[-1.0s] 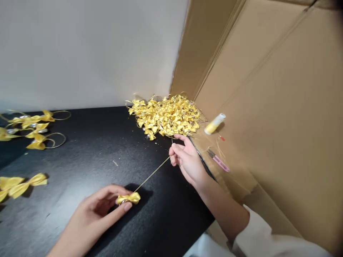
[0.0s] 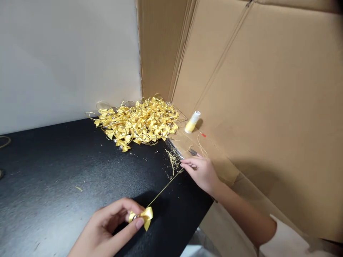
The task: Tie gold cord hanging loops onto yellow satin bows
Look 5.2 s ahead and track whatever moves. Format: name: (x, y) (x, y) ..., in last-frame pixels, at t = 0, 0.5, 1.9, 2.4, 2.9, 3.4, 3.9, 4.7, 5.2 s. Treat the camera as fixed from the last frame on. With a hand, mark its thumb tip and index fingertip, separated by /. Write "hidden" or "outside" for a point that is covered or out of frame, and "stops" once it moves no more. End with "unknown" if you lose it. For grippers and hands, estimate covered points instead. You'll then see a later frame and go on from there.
yellow satin bow with gold cord: (142, 216) (145, 159) (158, 160) stops
short gold cord: hidden hidden hidden hidden (153, 169) (104, 204) (95, 192) (92, 194) (76, 200)
left hand: (145, 218)/(140, 223) (145, 158)/(143, 160) (154, 162)/(156, 158) (148, 165)/(150, 166) (144, 171)/(147, 165) (103, 194)/(105, 196) (74, 188)/(70, 199) (67, 195)/(62, 205) (35, 194)/(33, 204)
right hand: (183, 164)/(179, 165) (181, 139)/(179, 141) (183, 142)/(182, 135) (194, 143)/(194, 148) (159, 161)/(157, 166) (110, 192)/(101, 194) (118, 189)/(114, 198) (84, 209)/(93, 215) (136, 205)/(140, 211)

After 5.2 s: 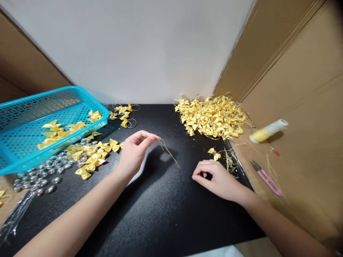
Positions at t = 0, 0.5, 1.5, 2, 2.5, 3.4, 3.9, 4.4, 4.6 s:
short gold cord: (168, 151) (164, 149) hidden hidden hidden (218, 171) (239, 169) hidden hidden
right hand: (194, 177)/(196, 183) (168, 165)/(166, 147) (259, 159)/(256, 161) (276, 166)/(273, 163) (256, 160)/(257, 152) (224, 180)/(229, 172) (253, 171)/(249, 173) (258, 150)/(255, 151) (255, 150)/(252, 152)

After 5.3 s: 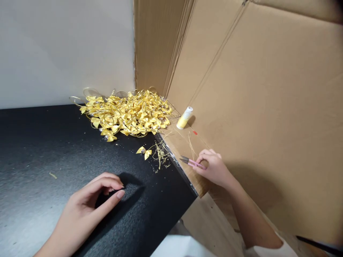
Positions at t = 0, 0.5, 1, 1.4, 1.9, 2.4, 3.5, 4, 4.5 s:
long gold cord: (191, 147) (191, 147) (194, 155) (159, 167) (116, 194) (83, 216) outside outside outside
pink thread snips: (194, 163) (204, 148) stops
left hand: (123, 193)/(119, 194) (125, 192)/(121, 194) (123, 191)/(121, 195) (124, 186)/(128, 178) (68, 200)/(70, 211) (6, 204)/outside unknown
right hand: (193, 164)/(199, 166) (200, 147)/(202, 150) (190, 132)/(189, 135) (151, 157)/(151, 162) (58, 198)/(63, 200) (76, 200)/(80, 203) (104, 211)/(112, 214) (46, 188)/(30, 191) outside

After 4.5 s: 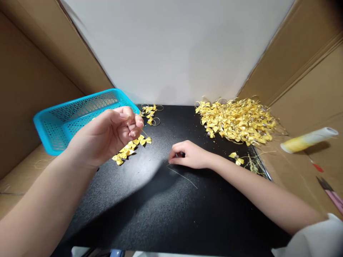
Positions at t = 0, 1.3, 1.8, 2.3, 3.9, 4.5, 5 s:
long gold cord: (167, 166) (159, 154) (154, 147) (148, 145) (156, 177) (164, 178) (152, 178)
left hand: (130, 120)/(126, 125) (108, 115)/(106, 116) (105, 113)/(102, 116) (104, 113)/(102, 116) unknown
right hand: (169, 163)/(170, 164) (182, 172)/(190, 170) (167, 159)/(165, 159) (159, 163)/(159, 164) (200, 172)/(204, 178) (225, 169)/(224, 168) (218, 182)/(210, 174)

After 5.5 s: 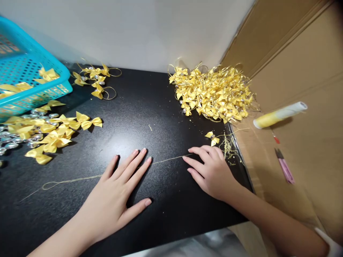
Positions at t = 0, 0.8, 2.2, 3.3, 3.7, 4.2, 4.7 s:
long gold cord: (102, 176) (93, 178) (134, 169) (136, 170) (136, 170) (131, 171) (139, 163)
left hand: (147, 197)/(153, 162) (142, 196)/(144, 161) (106, 212)/(88, 173) (95, 211)/(82, 177) (96, 213)/(79, 177) stops
right hand: (190, 167)/(184, 159) (184, 180)/(176, 169) (202, 176)/(195, 168) (199, 175)/(192, 166) (204, 172)/(196, 163) (153, 179)/(144, 163) (172, 167)/(162, 153)

